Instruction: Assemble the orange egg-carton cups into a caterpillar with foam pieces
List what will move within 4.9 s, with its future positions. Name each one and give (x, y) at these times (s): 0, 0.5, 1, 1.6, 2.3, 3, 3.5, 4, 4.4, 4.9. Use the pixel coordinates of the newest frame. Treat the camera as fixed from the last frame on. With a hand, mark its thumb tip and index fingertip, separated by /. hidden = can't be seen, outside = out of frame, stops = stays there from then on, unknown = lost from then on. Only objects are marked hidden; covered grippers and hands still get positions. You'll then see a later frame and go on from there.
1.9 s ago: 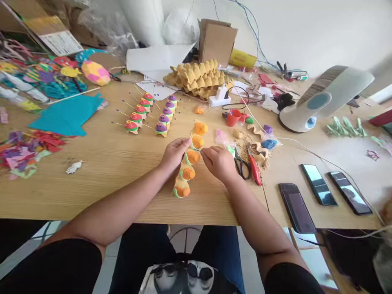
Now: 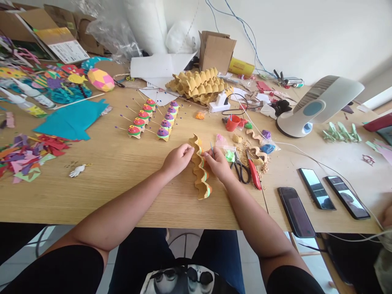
thin blue sculpting tool: (212, 149) (223, 144) (218, 144) (231, 138) hidden hidden hidden (215, 149) (224, 147) (223, 150)
small clear bag of green clay: (229, 155) (229, 155) (229, 155) (229, 155) (231, 145) (211, 158) (212, 161) (211, 158) (217, 152) (217, 153)
left hand: (194, 150)/(194, 154) (197, 151)/(194, 152) (192, 156)/(192, 153) (184, 150)/(188, 144) (187, 150)/(192, 144) (200, 153)/(202, 151) (200, 155)/(201, 154) (199, 155)/(202, 154) (200, 155)/(202, 155) (199, 153)/(206, 150)
right hand: (203, 152)/(210, 157) (214, 145)/(218, 151) (211, 146)/(211, 150) (227, 150)/(228, 146) (229, 153)/(227, 147) (208, 160)/(207, 157) (207, 163)/(204, 158) (201, 159)/(211, 157) (211, 151)/(219, 153) (213, 153)/(219, 156)

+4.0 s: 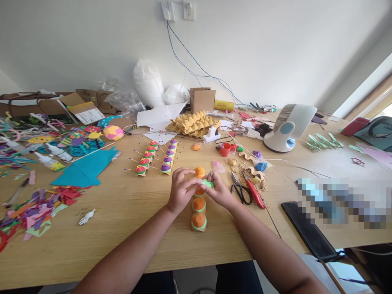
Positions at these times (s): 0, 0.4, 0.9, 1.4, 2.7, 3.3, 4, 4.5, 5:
thin blue sculpting tool: (212, 175) (219, 172) (219, 175) (217, 176) (221, 175) (218, 175) (217, 173) (214, 178) hidden
small clear bag of green clay: (207, 183) (211, 177) (211, 178) (210, 180) (208, 178) (211, 176) (210, 175) (210, 178) (212, 181)
right hand: (201, 186)/(209, 183) (208, 177)/(216, 178) (210, 178)/(216, 181) (211, 179)/(216, 180) (212, 174)/(216, 177) (206, 178)/(205, 176) (207, 181)/(206, 170) (205, 181)/(204, 178) (204, 182)/(205, 185)

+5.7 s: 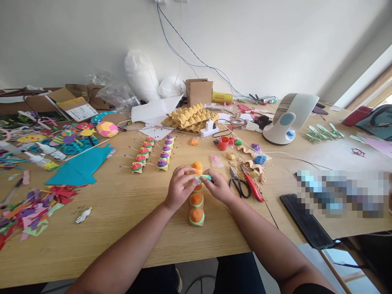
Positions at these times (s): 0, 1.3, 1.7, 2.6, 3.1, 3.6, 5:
thin blue sculpting tool: hidden hidden hidden (219, 167) (212, 171) (210, 170) (216, 172)
small clear bag of green clay: (205, 177) (212, 167) (212, 168) (207, 171) (205, 175) stops
small piece of green clay: hidden (187, 168) (188, 169) (186, 173) (187, 179) stops
left hand: (198, 180)/(200, 177) (185, 169)/(187, 167) (188, 170)/(185, 166) (191, 173)/(193, 170) (199, 179)/(198, 174) (198, 179)/(197, 175) (195, 177)/(193, 181)
right hand: (200, 177)/(203, 181) (207, 168)/(209, 161) (208, 169)/(211, 164) (203, 175)/(207, 168) (200, 179)/(202, 172) (202, 174)/(200, 174) (206, 172)/(202, 171)

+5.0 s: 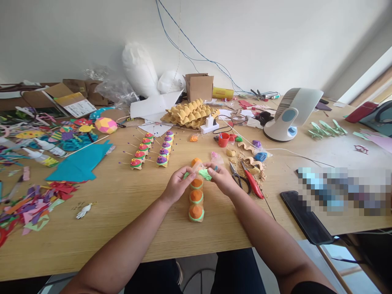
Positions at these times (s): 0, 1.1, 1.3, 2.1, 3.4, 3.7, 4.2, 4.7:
thin blue sculpting tool: (216, 168) (217, 172) (217, 173) (222, 174) (217, 175) (217, 178) (217, 176) (219, 173)
small clear bag of green clay: (204, 172) (204, 180) (203, 181) (201, 179) (201, 180) (203, 183) (204, 183) (200, 178)
right hand: (205, 169)/(201, 168) (200, 174)/(203, 176) (200, 174)/(205, 177) (203, 171)/(206, 175) (199, 174)/(202, 174) (199, 175)/(205, 177) (198, 176)/(201, 176) (203, 171)/(203, 176)

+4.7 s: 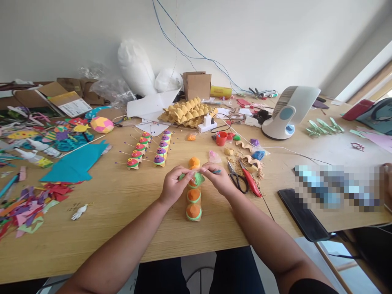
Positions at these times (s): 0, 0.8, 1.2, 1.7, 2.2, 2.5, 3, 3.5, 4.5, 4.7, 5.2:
thin blue sculpting tool: (217, 171) (219, 165) (227, 156) (208, 170) (209, 176) (209, 176) (210, 171) (218, 162) (211, 170) (206, 169) (207, 167)
small clear bag of green clay: (198, 177) (209, 184) hidden hidden hidden hidden hidden hidden hidden hidden hidden
small piece of green clay: (181, 176) (185, 167) (186, 166) (186, 167) (196, 170) (197, 172) (195, 174) (205, 167) (199, 174) (196, 173) (194, 173)
left hand: (192, 173)/(194, 175) (186, 166)/(187, 159) (188, 167)/(187, 159) (188, 165)/(185, 162) (191, 169)/(194, 169) (195, 173)/(193, 169) (198, 177)/(199, 170) (194, 174)/(195, 164) (197, 176)/(198, 173) stops
right hand: (200, 170)/(200, 175) (209, 170)/(212, 171) (215, 155)/(211, 156) (201, 169)/(202, 174) (197, 171)/(195, 170) (195, 173)/(196, 176) (197, 172)/(204, 184) (206, 161)/(205, 172) (199, 168)/(205, 184) (196, 172)/(199, 179) (197, 172)/(198, 176)

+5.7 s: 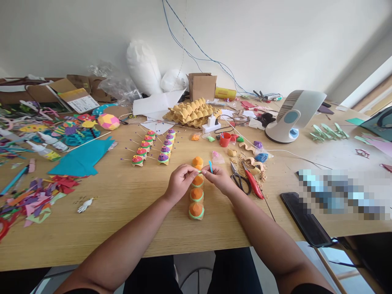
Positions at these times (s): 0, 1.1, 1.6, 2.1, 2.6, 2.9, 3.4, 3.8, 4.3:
left hand: (197, 171)/(197, 174) (196, 170)/(195, 174) (196, 169)/(195, 170) (199, 173)/(196, 169) (198, 172)/(198, 172) (196, 171)/(195, 179) (196, 171)/(195, 176) (196, 168)/(196, 169) (195, 167)/(195, 165)
right hand: (202, 170)/(201, 175) (201, 171)/(200, 174) (201, 169)/(202, 175) (200, 171)/(201, 174) (201, 171)/(203, 173) (202, 167)/(203, 177) (202, 168)/(204, 175) (202, 168)/(204, 171) (206, 166)/(205, 166)

